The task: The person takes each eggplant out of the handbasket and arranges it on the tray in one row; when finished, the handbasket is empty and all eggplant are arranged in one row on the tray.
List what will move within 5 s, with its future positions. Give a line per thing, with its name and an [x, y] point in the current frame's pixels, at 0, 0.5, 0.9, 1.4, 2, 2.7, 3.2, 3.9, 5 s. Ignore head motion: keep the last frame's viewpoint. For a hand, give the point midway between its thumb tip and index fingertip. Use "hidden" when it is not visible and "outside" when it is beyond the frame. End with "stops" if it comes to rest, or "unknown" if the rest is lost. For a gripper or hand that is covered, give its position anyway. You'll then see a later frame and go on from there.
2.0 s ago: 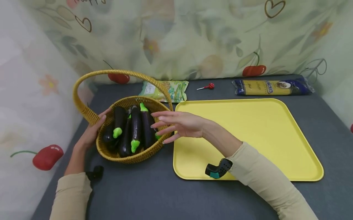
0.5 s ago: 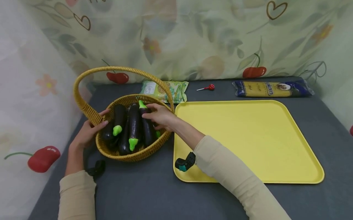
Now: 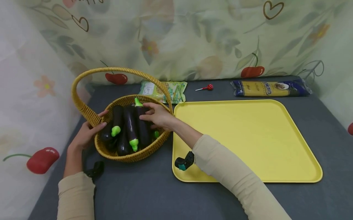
dark purple eggplant with green stem: [143, 123] [138, 120] [142, 124] [176, 140] [189, 130] [180, 132] [178, 121] stops
right hand: [143, 110] [141, 103] [145, 107] [171, 122] [188, 117] [182, 119] [182, 119] [165, 123] [127, 99]

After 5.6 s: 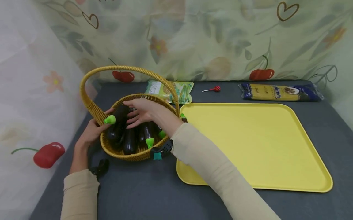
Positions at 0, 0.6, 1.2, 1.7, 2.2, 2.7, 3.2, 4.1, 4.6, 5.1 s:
dark purple eggplant with green stem: [118, 114] [118, 117] [120, 111] [123, 112] [139, 122] [156, 134] [173, 140] [192, 124] [196, 122] [194, 129]
right hand: [129, 104] [124, 110] [122, 110] [128, 107] [145, 116] [162, 128] [176, 136] [192, 122] [195, 119] [194, 122]

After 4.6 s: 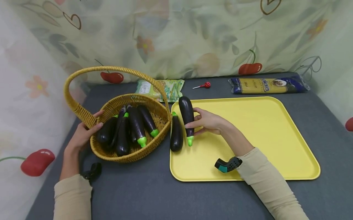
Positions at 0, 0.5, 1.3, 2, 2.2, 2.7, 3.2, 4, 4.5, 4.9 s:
dark purple eggplant with green stem: [188, 119] [186, 127] stops
dark purple eggplant with green stem: [137, 125] [137, 125] [137, 125] [137, 125] [137, 125] [137, 125] [137, 125] [136, 125] [134, 124] [126, 122]
right hand: [187, 117] [186, 120] [188, 114] [169, 122] [157, 124] [142, 117] [141, 116] [137, 118] [137, 120] [133, 115]

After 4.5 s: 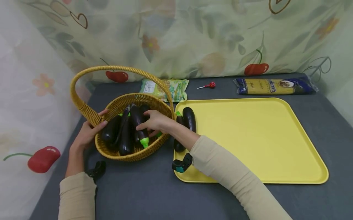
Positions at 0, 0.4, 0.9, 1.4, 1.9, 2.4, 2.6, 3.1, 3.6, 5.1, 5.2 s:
dark purple eggplant with green stem: [140, 125] [134, 123] [137, 126] [158, 133] [196, 127] [205, 122] [205, 122] [202, 124] stops
right hand: [142, 119] [138, 115] [143, 118] [165, 125] [197, 122] [207, 117] [206, 116] [203, 118] [202, 118] [204, 112] [201, 114]

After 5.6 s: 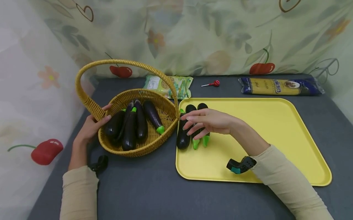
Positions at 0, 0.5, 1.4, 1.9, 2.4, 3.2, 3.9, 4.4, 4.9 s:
dark purple eggplant with green stem: [115, 124] [115, 124] [115, 124] [115, 124] [114, 123] [118, 119] [127, 120] [144, 123] [172, 142]
right hand: [184, 119] [153, 123] [124, 120] [119, 121] [115, 124] [122, 120] [137, 124] [155, 130] [182, 146]

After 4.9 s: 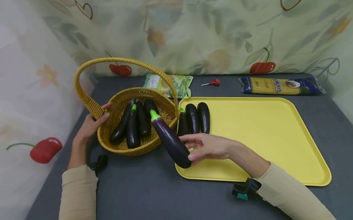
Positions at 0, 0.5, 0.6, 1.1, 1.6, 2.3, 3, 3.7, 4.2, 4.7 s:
dark purple eggplant with green stem: [171, 141] [210, 129] [214, 124] [219, 120] [217, 124] [221, 125] [218, 124] stops
right hand: [181, 146] [216, 137] [219, 131] [224, 124] [220, 123] [217, 114] [216, 115] [214, 115] [215, 116] [219, 106]

